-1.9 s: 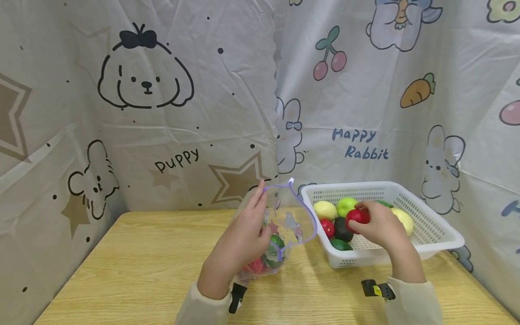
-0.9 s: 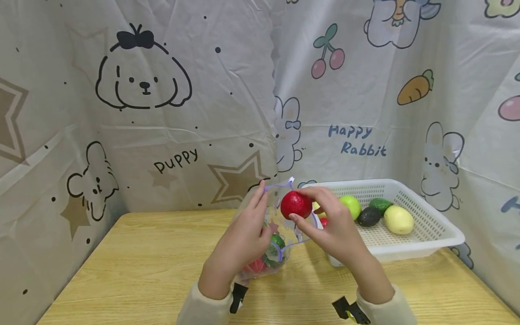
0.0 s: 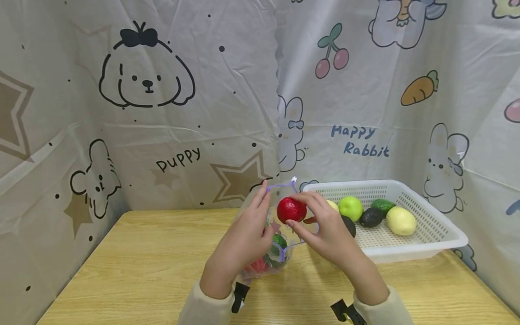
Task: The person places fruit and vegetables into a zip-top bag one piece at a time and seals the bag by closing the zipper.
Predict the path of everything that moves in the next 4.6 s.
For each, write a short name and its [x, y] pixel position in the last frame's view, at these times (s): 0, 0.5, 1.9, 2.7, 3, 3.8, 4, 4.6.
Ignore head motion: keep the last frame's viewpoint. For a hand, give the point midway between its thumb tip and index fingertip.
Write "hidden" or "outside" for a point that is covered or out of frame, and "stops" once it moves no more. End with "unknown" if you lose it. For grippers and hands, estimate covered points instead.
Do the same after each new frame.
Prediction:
dark red apple: [291, 210] [270, 224] stops
right hand: [282, 211] [283, 210] [322, 225] [328, 232] [321, 228] [320, 228] [320, 229] [321, 232]

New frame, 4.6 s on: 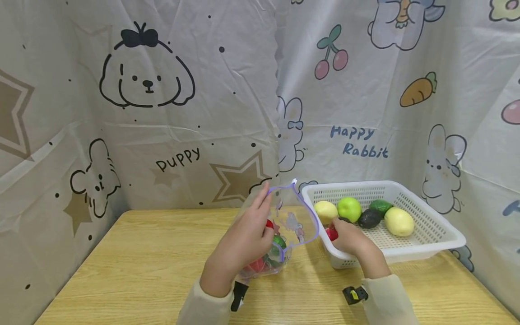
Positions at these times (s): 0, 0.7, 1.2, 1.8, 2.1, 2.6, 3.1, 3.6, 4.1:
clear zip-top bag with purple zipper: [280, 230] [282, 232] [280, 233] [280, 233] [278, 233] [275, 232] [270, 231] stops
red and yellow apple: [331, 233] [332, 233] [330, 235] [334, 223] [335, 214] [310, 215] [292, 222] [287, 219] [281, 242]
left hand: [265, 207] [266, 208] [265, 208] [262, 205] [257, 204] [253, 202] [250, 203] [254, 200] [253, 198]
right hand: [320, 232] [322, 231] [320, 231] [322, 219] [321, 211] [299, 213] [282, 220] [277, 219] [284, 221]

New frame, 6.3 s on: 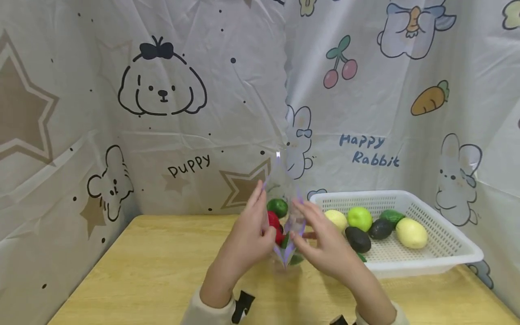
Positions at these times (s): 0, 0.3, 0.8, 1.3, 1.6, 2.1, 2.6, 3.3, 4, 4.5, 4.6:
dark red apple: [275, 224] [281, 227] [286, 228] [285, 220] [282, 229] [282, 228] [282, 227] stops
left hand: [264, 205] [267, 205] [262, 200] [265, 201] [262, 211] [255, 208] stops
right hand: [283, 216] [285, 214] [293, 205] [288, 213] [282, 223] [294, 214] [309, 206] [385, 202] [373, 201] unknown

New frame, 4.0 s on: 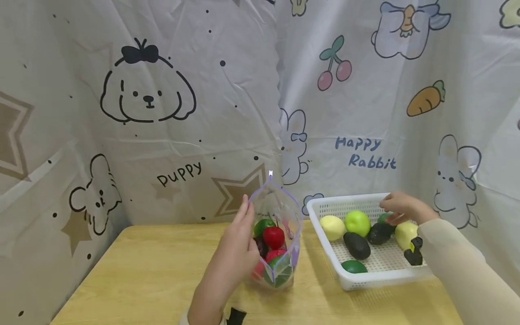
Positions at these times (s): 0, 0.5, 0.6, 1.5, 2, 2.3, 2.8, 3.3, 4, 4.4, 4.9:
bumpy green avocado: [385, 218] [385, 218] [385, 218] [384, 216] [351, 201] [325, 218] [316, 221] [308, 223] [273, 245] stops
left hand: [247, 218] [248, 218] [248, 218] [251, 219] [258, 219] [255, 219] [260, 219] stops

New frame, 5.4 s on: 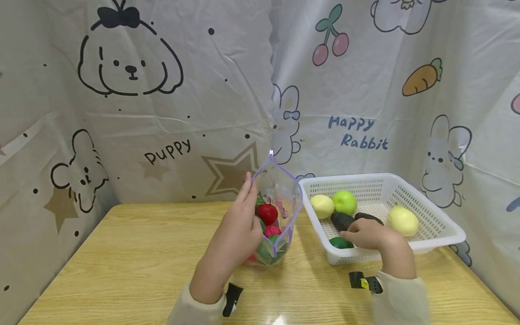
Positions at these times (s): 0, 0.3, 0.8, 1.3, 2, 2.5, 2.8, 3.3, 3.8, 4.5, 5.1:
smooth dark green lime: [340, 243] [337, 242] [334, 237] [334, 237] [334, 206] [310, 195] [292, 202] [285, 201] [261, 229] stops
right hand: [334, 235] [328, 238] [322, 234] [322, 235] [321, 200] [300, 191] [280, 198] [276, 198] [279, 201] [305, 191] [317, 189]

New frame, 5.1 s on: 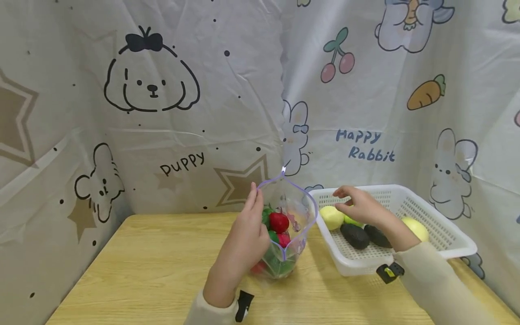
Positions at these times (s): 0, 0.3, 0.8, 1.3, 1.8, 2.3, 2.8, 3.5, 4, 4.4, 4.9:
light green pear: [353, 218] [353, 218] [353, 217] [354, 216] [358, 205] [351, 184] [346, 216] [318, 218] [329, 215] [322, 216] [297, 236]
right hand: [326, 199] [334, 193] [338, 207] [341, 214] [342, 201] [334, 180] [312, 196] [292, 203] [292, 206] [291, 208] [294, 213]

